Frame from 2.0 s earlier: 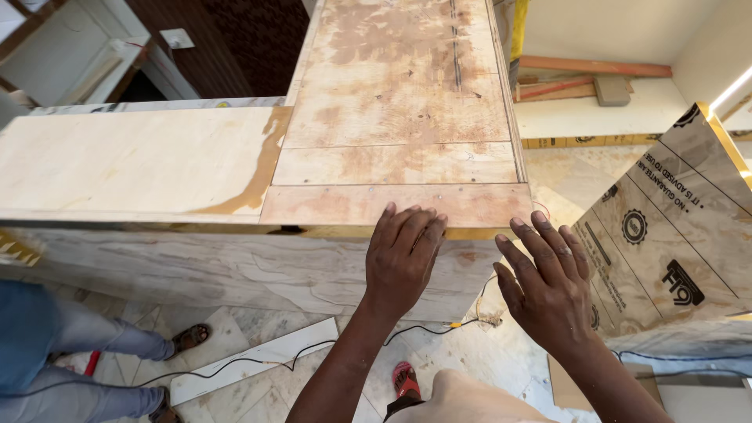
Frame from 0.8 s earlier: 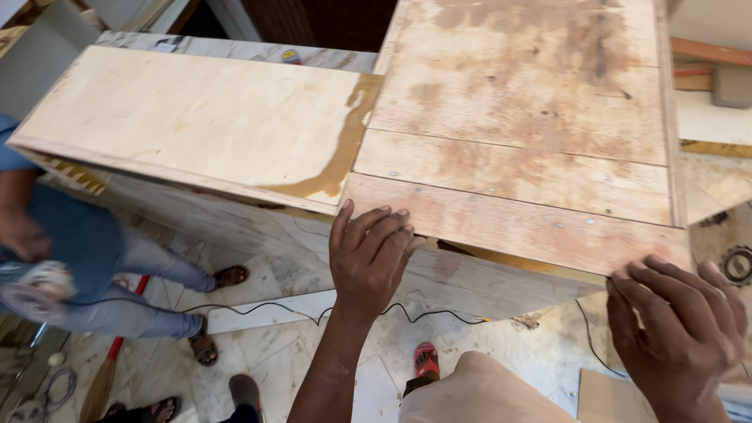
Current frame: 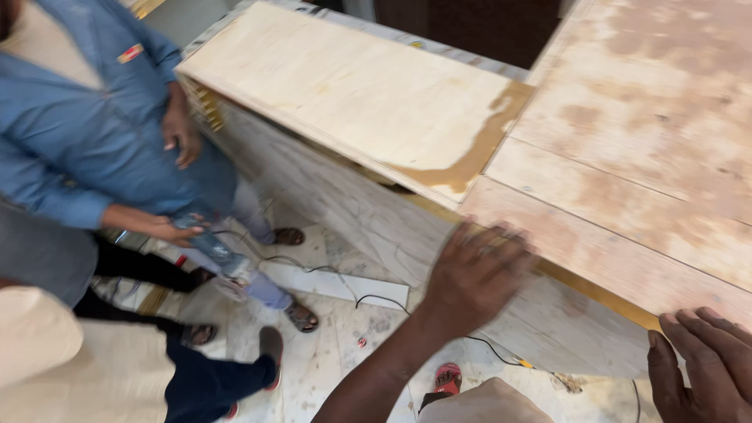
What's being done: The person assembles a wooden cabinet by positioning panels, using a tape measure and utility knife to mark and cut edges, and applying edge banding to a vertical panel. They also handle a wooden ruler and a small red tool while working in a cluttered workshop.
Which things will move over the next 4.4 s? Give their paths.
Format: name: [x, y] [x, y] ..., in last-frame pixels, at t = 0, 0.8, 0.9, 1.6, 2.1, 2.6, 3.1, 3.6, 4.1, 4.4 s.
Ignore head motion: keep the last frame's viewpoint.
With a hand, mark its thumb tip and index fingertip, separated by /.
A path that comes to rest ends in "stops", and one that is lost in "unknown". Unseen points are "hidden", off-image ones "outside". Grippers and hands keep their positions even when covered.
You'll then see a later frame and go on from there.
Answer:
left hand: [524, 278]/[533, 252] [546, 386]/[552, 370] outside/[608, 408] outside outside outside outside [729, 392]/[705, 360] [747, 266]/[695, 246] outside
right hand: [658, 336]/[669, 325] [591, 386]/[592, 357] outside/[670, 408] outside outside outside outside outside outside outside

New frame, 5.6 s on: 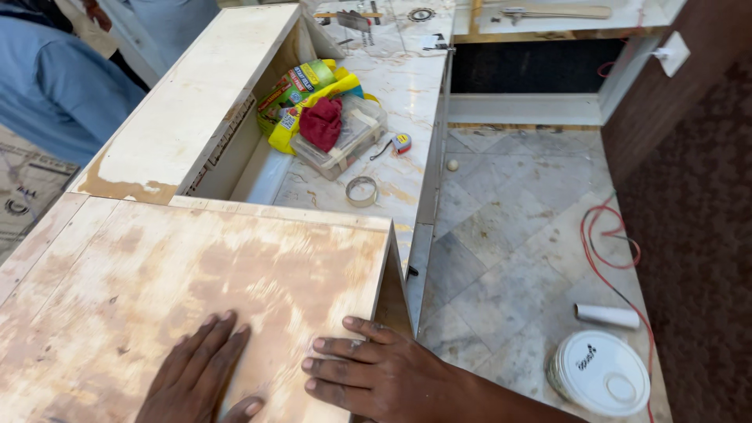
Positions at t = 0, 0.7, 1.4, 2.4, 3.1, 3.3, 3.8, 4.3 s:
metal hand plane with red knob: [354, 22] [354, 22] [354, 22] [354, 22] [354, 20] [359, 9] [422, 44] [449, 82]
left hand: [257, 395]/[239, 329] [323, 265]/[297, 238] [320, 231]/[285, 212] [414, 65]/[394, 58] [407, 68]/[393, 67] [407, 66]/[393, 65] [440, 53]/[406, 41] [463, 90]/[438, 101]
right hand: [347, 417]/[311, 384] [395, 311]/[361, 296] [452, 179]/[437, 167] [392, 47]/[384, 40] [362, 28]/[363, 16] [366, 9]/[366, 3] [413, 30]/[413, 33] [437, 51]/[424, 59]

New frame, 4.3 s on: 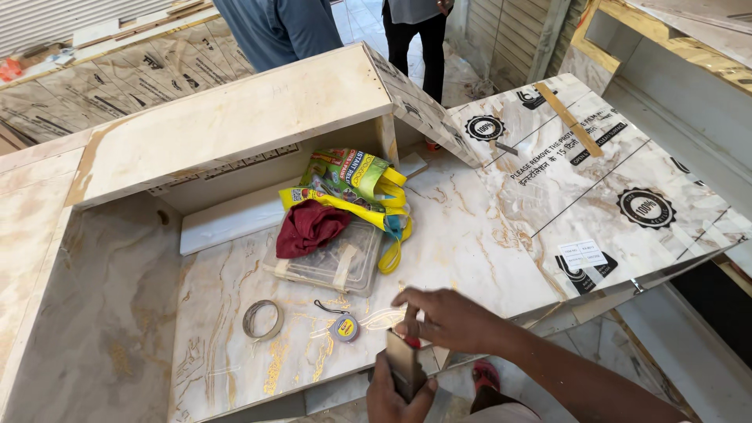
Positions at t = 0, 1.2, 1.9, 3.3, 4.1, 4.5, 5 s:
metal hand plane with red knob: [404, 362] [448, 293] [469, 259] [449, 287] [451, 289] [455, 290] [458, 293]
utility knife blade: [506, 148] [502, 147] [491, 227] [462, 251] stops
left hand: [429, 384]/[401, 351] [473, 301]/[446, 289] [498, 273]/[473, 235] [480, 290]/[446, 255] [483, 291]/[436, 255] [488, 293]/[442, 255] [493, 297]/[447, 258]
right hand: [399, 328]/[399, 308] [505, 151]/[512, 150] [501, 230]/[491, 213] [479, 242]/[466, 252] [480, 261]/[452, 242] [481, 260]/[456, 246] [480, 256]/[469, 248]

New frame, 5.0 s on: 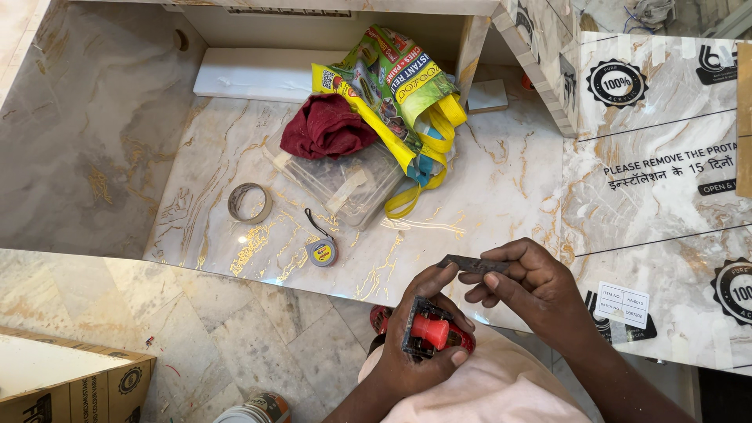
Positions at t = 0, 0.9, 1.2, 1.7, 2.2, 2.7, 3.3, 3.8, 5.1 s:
metal hand plane with red knob: [429, 330] [431, 334] [431, 332] [434, 333] [393, 337] [291, 352] outside outside outside
utility knife blade: [474, 264] [474, 276] [474, 276] [467, 278] [441, 246] hidden hidden hidden hidden
left hand: [469, 356]/[448, 267] [469, 358]/[451, 274] [468, 357]/[450, 273] [471, 354]/[453, 273] [416, 334]/[384, 299] [309, 351]/[295, 314] outside outside outside
right hand: [492, 277]/[486, 259] [497, 290]/[493, 282] [493, 291]/[491, 284] [490, 300]/[488, 296] [446, 238]/[440, 220] [399, 245]/[399, 232] outside/[102, 416] outside outside

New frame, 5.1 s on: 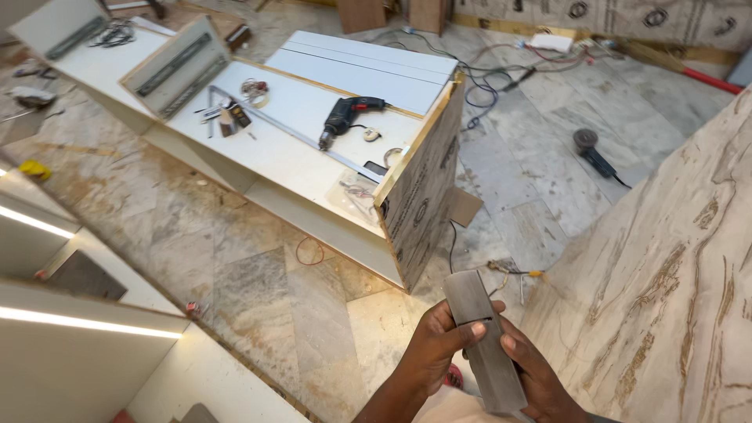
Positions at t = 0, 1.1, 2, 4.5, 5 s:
metal hand plane with red knob: [484, 341] [539, 117] [614, 9] outside outside
left hand: [480, 324]/[488, 304] [416, 155]/[419, 119] [466, 70]/[465, 66] unknown
right hand: [510, 335]/[476, 320] [556, 109]/[534, 113] outside/[604, 12] outside outside

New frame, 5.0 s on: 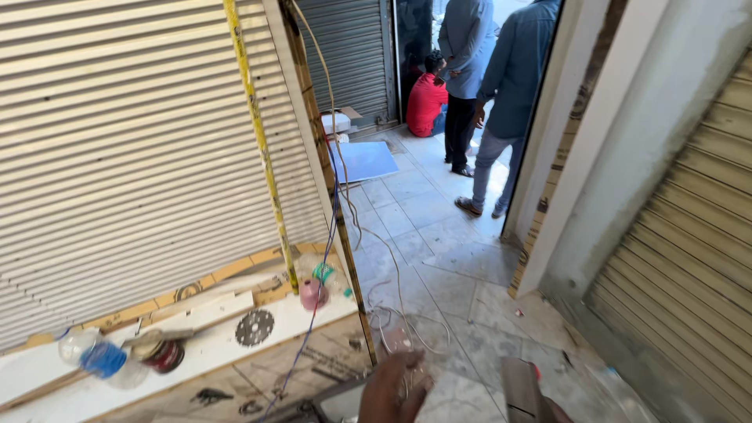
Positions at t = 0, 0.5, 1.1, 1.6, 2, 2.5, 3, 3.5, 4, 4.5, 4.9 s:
metal hand plane with red knob: [523, 392] [474, 303] [435, 231] [382, 202] [345, 192] [353, 174] [356, 178] [336, 125] [350, 147] [357, 156] [338, 124]
blue wire with red tape: [335, 200] [311, 167] [218, 158] [261, 175] [264, 182] [257, 190] [263, 185] [213, 170] [235, 180] [257, 177] [218, 169]
left hand: [425, 384]/[416, 356] [355, 235]/[338, 227] [260, 144]/[258, 144] [326, 162]/[302, 149] [366, 176]/[306, 170] [355, 171]/[307, 158] [354, 172]/[311, 153] [334, 125]/[289, 98] [349, 135]/[310, 108] [349, 142]/[323, 119] [340, 121]/[290, 110]
right hand: [537, 378]/[514, 367] [488, 274]/[475, 275] [440, 221]/[425, 227] [387, 215]/[380, 196] [352, 215]/[349, 185] [348, 205]/[350, 165] [350, 209]/[351, 169] [334, 161]/[339, 119] [344, 179]/[347, 141] [348, 190]/[349, 146] [335, 161]/[339, 115]

